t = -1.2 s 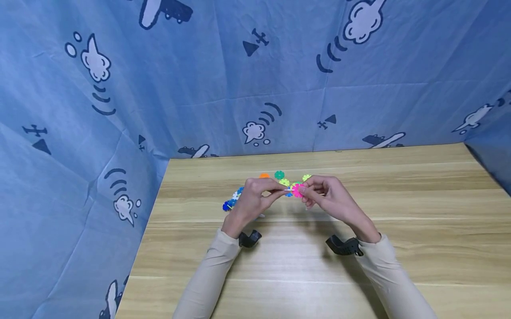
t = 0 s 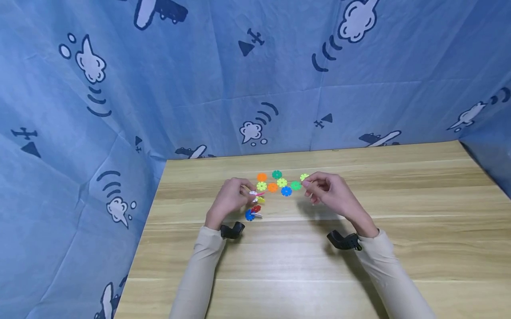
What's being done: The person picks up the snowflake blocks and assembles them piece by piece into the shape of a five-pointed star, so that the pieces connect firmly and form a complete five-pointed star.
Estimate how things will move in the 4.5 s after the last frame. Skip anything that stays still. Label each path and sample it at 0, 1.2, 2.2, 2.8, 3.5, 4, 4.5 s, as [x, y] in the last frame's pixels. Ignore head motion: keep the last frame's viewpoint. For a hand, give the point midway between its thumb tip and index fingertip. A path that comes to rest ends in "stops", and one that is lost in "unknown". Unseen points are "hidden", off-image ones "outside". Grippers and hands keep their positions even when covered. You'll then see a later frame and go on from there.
lime snowflake block: [304, 177] [304, 177] [311, 186] [309, 187] [293, 187] [292, 189] [295, 183]
lime snowflake block: [262, 186] [262, 186] [262, 185] [265, 185] [280, 186] [281, 186] [282, 182]
left hand: [263, 197] [260, 189] [271, 189] [275, 187] [290, 191] [293, 190] [289, 184]
right hand: [312, 186] [317, 177] [321, 188] [320, 187] [304, 189] [303, 189] [305, 186]

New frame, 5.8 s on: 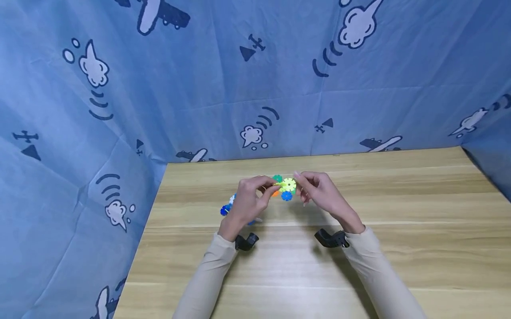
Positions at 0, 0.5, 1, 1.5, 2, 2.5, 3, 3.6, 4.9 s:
lime snowflake block: [289, 184] [279, 180] [276, 180] [276, 182] [282, 184] stops
lime snowflake block: [279, 184] [270, 179] [267, 180] [270, 182] [275, 185] [276, 188] stops
light green snowflake block: hidden [296, 191] [298, 198] [293, 182] [290, 184] [288, 188] [285, 190] stops
right hand: [302, 183] [304, 192] [308, 200] [303, 187] [301, 189] [300, 192] [295, 195] stops

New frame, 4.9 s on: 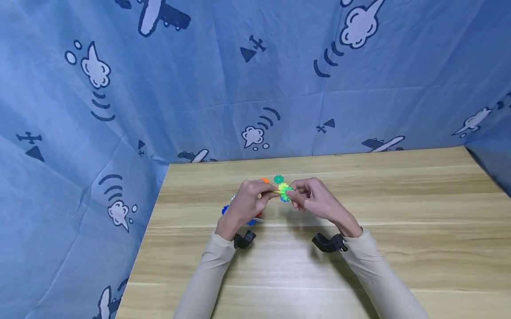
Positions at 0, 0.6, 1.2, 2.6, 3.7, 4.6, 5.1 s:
lime snowflake block: [283, 189] [253, 182] [252, 191] hidden [263, 186] stops
lime snowflake block: [276, 192] [248, 182] [248, 189] hidden [259, 186] stops
light green snowflake block: [287, 192] [258, 180] [256, 191] [268, 187] stops
blue snowflake block: [285, 199] [285, 199] [285, 199] [282, 183] [280, 184] stops
left hand: [288, 195] [259, 183] [259, 187] [270, 185] [280, 187] stops
right hand: [297, 198] [299, 188] [300, 190] [291, 189] [288, 190] [287, 186] [290, 186]

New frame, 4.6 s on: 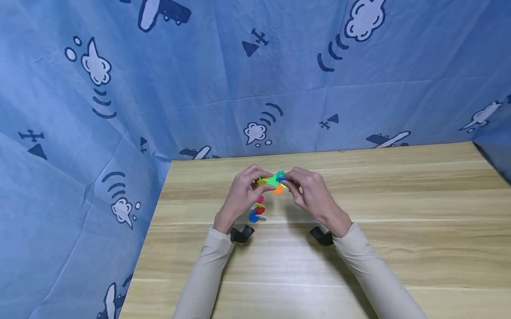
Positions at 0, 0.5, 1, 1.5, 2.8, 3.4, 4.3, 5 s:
lime snowflake block: [266, 181] [267, 181] [266, 182] [266, 183] [269, 192] [258, 185] [257, 189] [261, 193]
lime snowflake block: [261, 182] [262, 183] [262, 183] [262, 184] hidden hidden [249, 192] [254, 196]
light green snowflake block: [272, 181] [274, 182] [274, 182] [273, 183] [266, 189] [255, 183] [253, 186] [259, 189]
blue snowflake block: [280, 178] [281, 178] [282, 180] [283, 181] [274, 181] [260, 175] [259, 177] [265, 182]
blue, red and white snowflake assembly: [257, 214] [257, 214] [257, 214] [257, 214] [257, 214] [256, 215] [263, 224] [286, 181]
left hand: [283, 183] [285, 183] [284, 184] [285, 184] [280, 181] [267, 175] [266, 176] [271, 182]
right hand: [290, 183] [293, 183] [291, 184] [291, 185] [284, 187] [267, 206] [275, 225] [291, 181]

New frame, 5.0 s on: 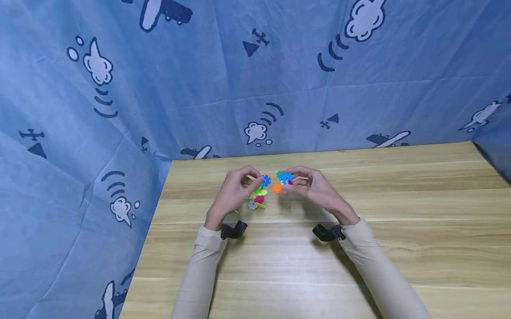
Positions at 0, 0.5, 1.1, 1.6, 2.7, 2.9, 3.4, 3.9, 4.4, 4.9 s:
lime snowflake block: [262, 192] [267, 197] [269, 196] hidden hidden [267, 191] [276, 195] [289, 197] [280, 193] [277, 191]
lime snowflake block: [255, 195] [257, 192] [259, 191] [257, 188] [255, 188] [254, 186] [267, 198] [285, 200] [275, 197] [271, 196]
blue snowflake block: [266, 181] [277, 187] [278, 188] [275, 187] [275, 186] [274, 184] [279, 185] [282, 190] [274, 186] [271, 184]
blue, red and white snowflake assembly: [287, 180] [287, 173] [285, 174] [283, 177] [281, 175] [279, 171] [280, 172] [277, 179] [267, 178] [264, 177]
left hand: [272, 181] [284, 188] [286, 187] [283, 184] [282, 183] [281, 180] [285, 180] [284, 179] [274, 176] [272, 174]
right hand: [292, 181] [294, 172] [292, 177] [291, 180] [292, 172] [292, 174] [292, 175] [288, 181] [299, 181] [298, 193]

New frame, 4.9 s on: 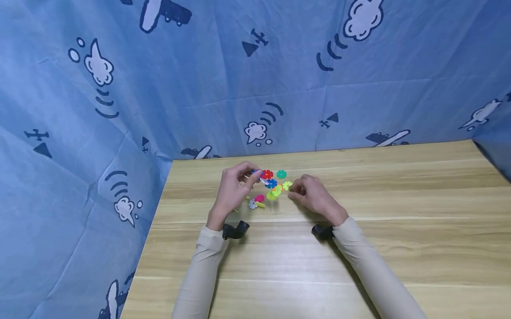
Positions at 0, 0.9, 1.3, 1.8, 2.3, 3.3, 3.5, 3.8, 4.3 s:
lime snowflake block: [276, 191] [276, 190] [279, 193] [282, 196] [283, 195] [282, 198] [284, 197] stops
lime snowflake block: [271, 195] [270, 196] [274, 197] [277, 200] [278, 199] [276, 202] [279, 200] [283, 195] [283, 198]
blue snowflake block: [271, 183] [270, 184] [274, 186] [278, 189] [280, 188] [279, 192] [281, 189] stops
blue, red and white snowflake assembly: [263, 176] [263, 176] [267, 178] [271, 180] [273, 181] [272, 184] [274, 182] [270, 180] [266, 182]
lime snowflake block: [287, 186] [292, 185] [288, 179] [285, 179] [285, 180] [281, 180] [282, 178] [280, 175] [276, 177]
left hand: [271, 173] [271, 173] [275, 175] [278, 176] [278, 178] [280, 180] [279, 179] [283, 176] [286, 181]
right hand: [298, 193] [303, 188] [300, 182] [297, 182] [294, 182] [292, 183] [292, 181] stops

